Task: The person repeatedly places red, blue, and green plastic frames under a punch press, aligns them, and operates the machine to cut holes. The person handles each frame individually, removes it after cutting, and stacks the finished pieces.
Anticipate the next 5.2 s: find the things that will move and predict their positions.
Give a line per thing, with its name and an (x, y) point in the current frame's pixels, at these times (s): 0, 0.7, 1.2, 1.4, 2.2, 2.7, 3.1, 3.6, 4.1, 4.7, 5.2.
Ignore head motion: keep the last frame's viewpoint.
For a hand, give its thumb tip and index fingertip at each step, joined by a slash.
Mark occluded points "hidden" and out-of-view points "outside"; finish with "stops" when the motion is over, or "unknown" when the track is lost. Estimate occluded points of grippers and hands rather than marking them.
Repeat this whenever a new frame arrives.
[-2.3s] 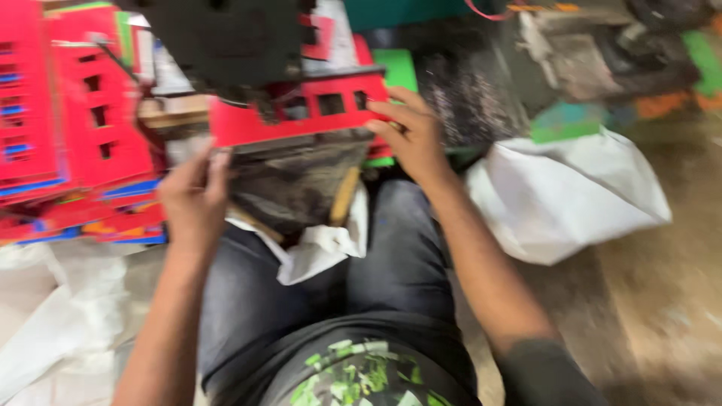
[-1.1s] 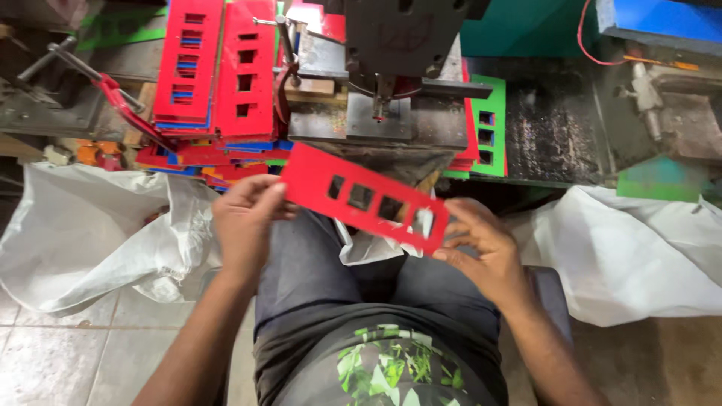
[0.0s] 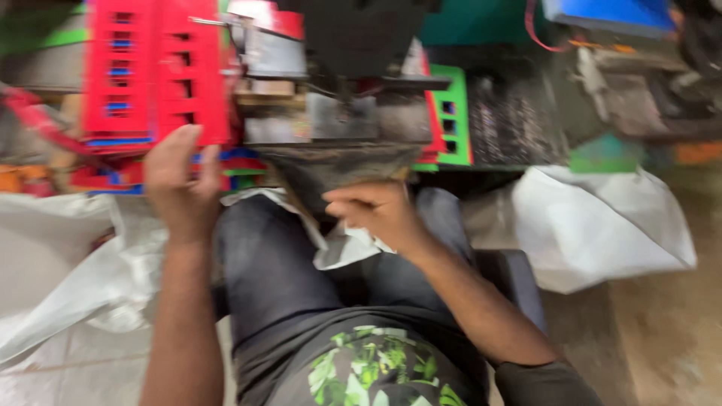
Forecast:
green plastic frame: (450, 115) (457, 113) (544, 155) (511, 187) (455, 141) (447, 121) (437, 113) (431, 112) (380, 109) stops
left hand: (212, 147)/(195, 132) (206, 165)/(208, 156) (391, 201)/(387, 183) (412, 191)/(408, 184) (372, 145)/(375, 156) (376, 171)/(375, 133) (368, 173)/(364, 129) (364, 177)/(359, 129) (315, 172)/(310, 128) stops
right hand: (349, 199)/(342, 190) (466, 136)/(479, 137) (601, 160)/(595, 155) (560, 178)/(556, 171) (505, 175)/(508, 151) (492, 150)/(496, 129) (482, 135)/(493, 105) (477, 135)/(485, 106) (432, 132)/(451, 107) stops

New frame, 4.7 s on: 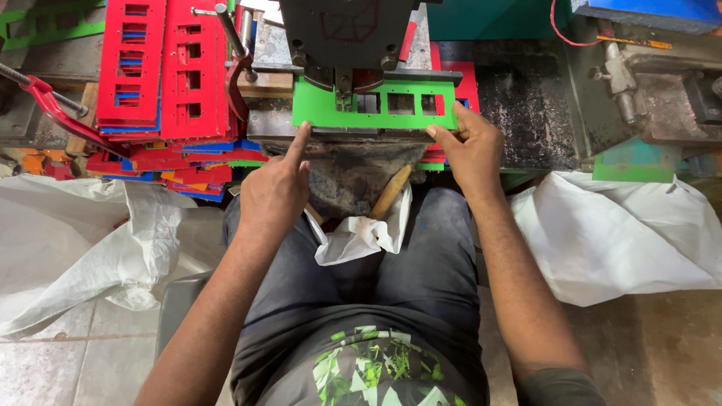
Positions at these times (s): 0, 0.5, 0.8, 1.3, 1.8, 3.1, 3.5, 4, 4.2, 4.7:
left hand: (306, 169)/(304, 122) (306, 168)/(303, 122) (306, 168)/(304, 122) (306, 169)/(304, 122) (307, 171)/(304, 122) (305, 166)/(303, 120) (306, 158)/(306, 121) (297, 140)/(285, 113) (289, 120)/(291, 125) (297, 106)/(303, 128)
right hand: (432, 130)/(450, 101) (433, 130)/(452, 102) (432, 129)/(452, 103) (433, 130)/(451, 103) (433, 129)/(452, 104) (437, 129)/(448, 105) (434, 126)/(446, 99) (440, 124)/(451, 99) (454, 106)/(462, 91) (450, 96)/(464, 74)

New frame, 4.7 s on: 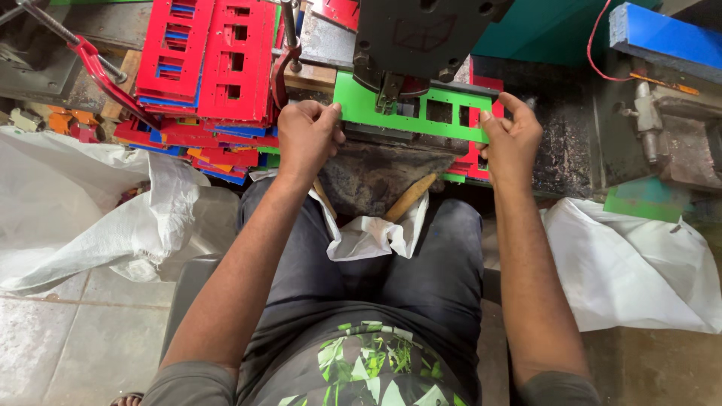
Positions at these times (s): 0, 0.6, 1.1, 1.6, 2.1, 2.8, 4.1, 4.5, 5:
green plastic frame: (413, 108) (383, 205) (237, 64) (237, 47) (243, 60) stops
red plastic frame: (494, 99) (494, 99) (494, 99) (494, 99) (497, 121) (527, 148) (491, 77) stops
blue plastic frame: hidden hidden hidden hidden hidden (522, 131) (501, 144) (491, 131) (490, 131)
left hand: (336, 103)/(338, 125) (290, 174)/(289, 191) (246, 70)/(212, 47) (240, 83)/(225, 72) (398, 214)/(394, 209) (480, 214)/(473, 216) (490, 184)/(492, 188) (489, 201)/(488, 207) (453, 238)/(458, 219)
right hand: (484, 113)/(500, 94) (459, 224)/(457, 222) (250, 127)/(244, 133) (426, 213)/(416, 204) (482, 163)/(496, 156) (518, 179)/(516, 179) (506, 152)/(526, 155) (503, 149)/(507, 150) (501, 162)/(518, 162)

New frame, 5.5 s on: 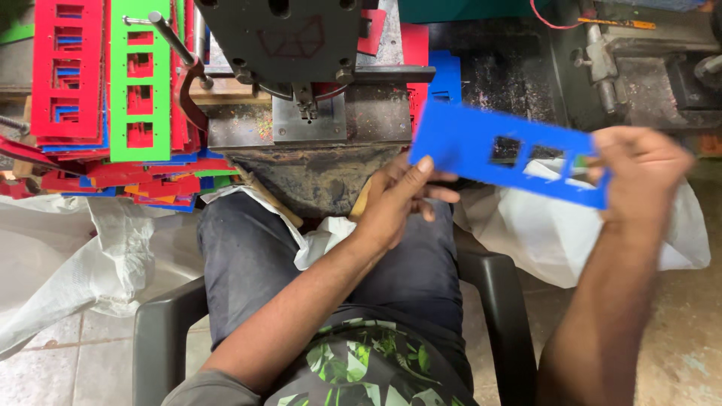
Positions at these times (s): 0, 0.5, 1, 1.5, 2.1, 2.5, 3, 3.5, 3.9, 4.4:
blue plastic frame: (510, 153) (427, 118) (345, 106) (340, 107) stops
left hand: (424, 167)/(429, 159) (363, 141)/(370, 155) (307, 167)/(290, 123) (294, 169)/(280, 124) (294, 171)/(280, 124) (295, 171)/(281, 124) (296, 171)/(281, 125) (298, 169)/(279, 123) (298, 167)/(279, 121) (282, 156)/(266, 124)
right hand: (601, 131)/(603, 131) (488, 154)/(493, 128) (413, 135)/(418, 110) (404, 134)/(410, 109) (405, 134)/(411, 109) (405, 134)/(410, 110) (407, 135)/(411, 109) (420, 120)/(420, 100) (424, 92)/(440, 65) (421, 91)/(442, 61)

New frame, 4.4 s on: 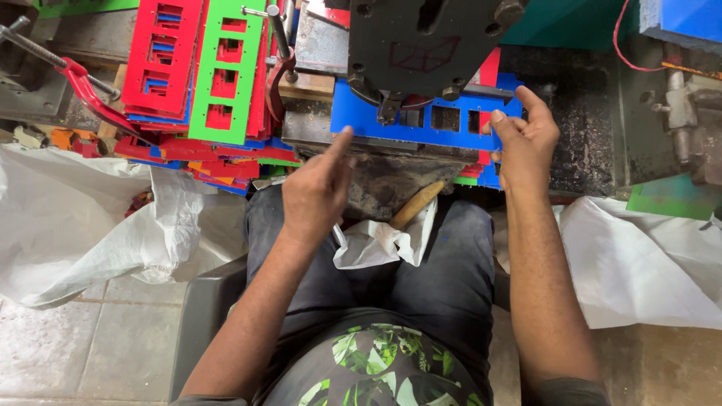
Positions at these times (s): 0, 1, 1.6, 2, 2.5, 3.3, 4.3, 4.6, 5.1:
blue plastic frame: (417, 117) (418, 117) (419, 122) (326, 226) (163, 41) (168, 45) stops
blue plastic frame: (509, 101) (509, 101) (509, 101) (509, 101) (509, 101) (536, 122) (494, 142) (482, 135) (477, 126)
left hand: (353, 160)/(346, 127) (333, 118)/(339, 135) (333, 123)/(339, 147) (226, 175)/(235, 179) (201, 61)/(142, 31) (332, 184)/(332, 181) (421, 149)/(424, 162) (409, 189)/(404, 143) (401, 189)/(401, 143)
right hand: (495, 115)/(519, 88) (495, 113)/(515, 86) (493, 129)/(512, 101) (407, 270)/(406, 265) (292, 242)/(291, 200) (570, 160)/(582, 167) (542, 183)/(552, 161) (528, 175)/(538, 153) (531, 158)/(554, 123)

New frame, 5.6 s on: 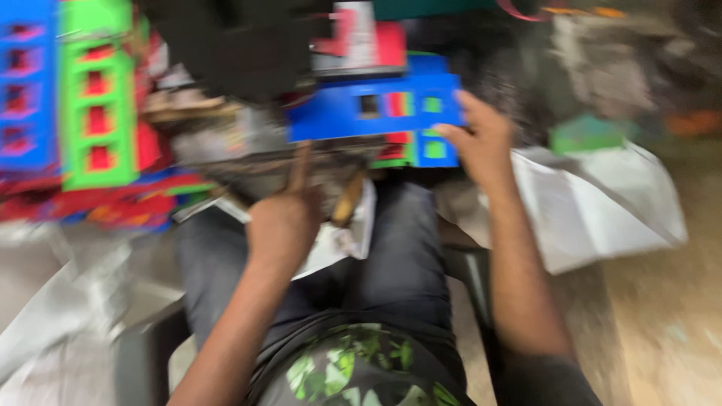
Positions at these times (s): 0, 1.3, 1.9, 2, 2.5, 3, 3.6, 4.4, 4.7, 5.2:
blue plastic frame: (375, 107) (368, 109) (317, 111) (318, 111) (322, 111) (323, 108) (326, 108) (316, 112) stops
left hand: (320, 193)/(303, 161) (325, 193)/(289, 142) (268, 194)/(238, 143) (268, 192)/(240, 141) (272, 187)/(242, 139) (273, 190)/(244, 139) (274, 191)/(243, 139) (271, 190)/(240, 145) (233, 159)/(219, 140) (225, 133)/(222, 125)
right hand: (438, 130)/(455, 94) (431, 133)/(448, 97) (387, 134)/(404, 99) (386, 132)/(403, 98) (388, 130)/(401, 97) (389, 129)/(404, 96) (390, 130)/(405, 96) (415, 121)/(429, 94) (415, 117)/(420, 96) (398, 120)/(401, 93)

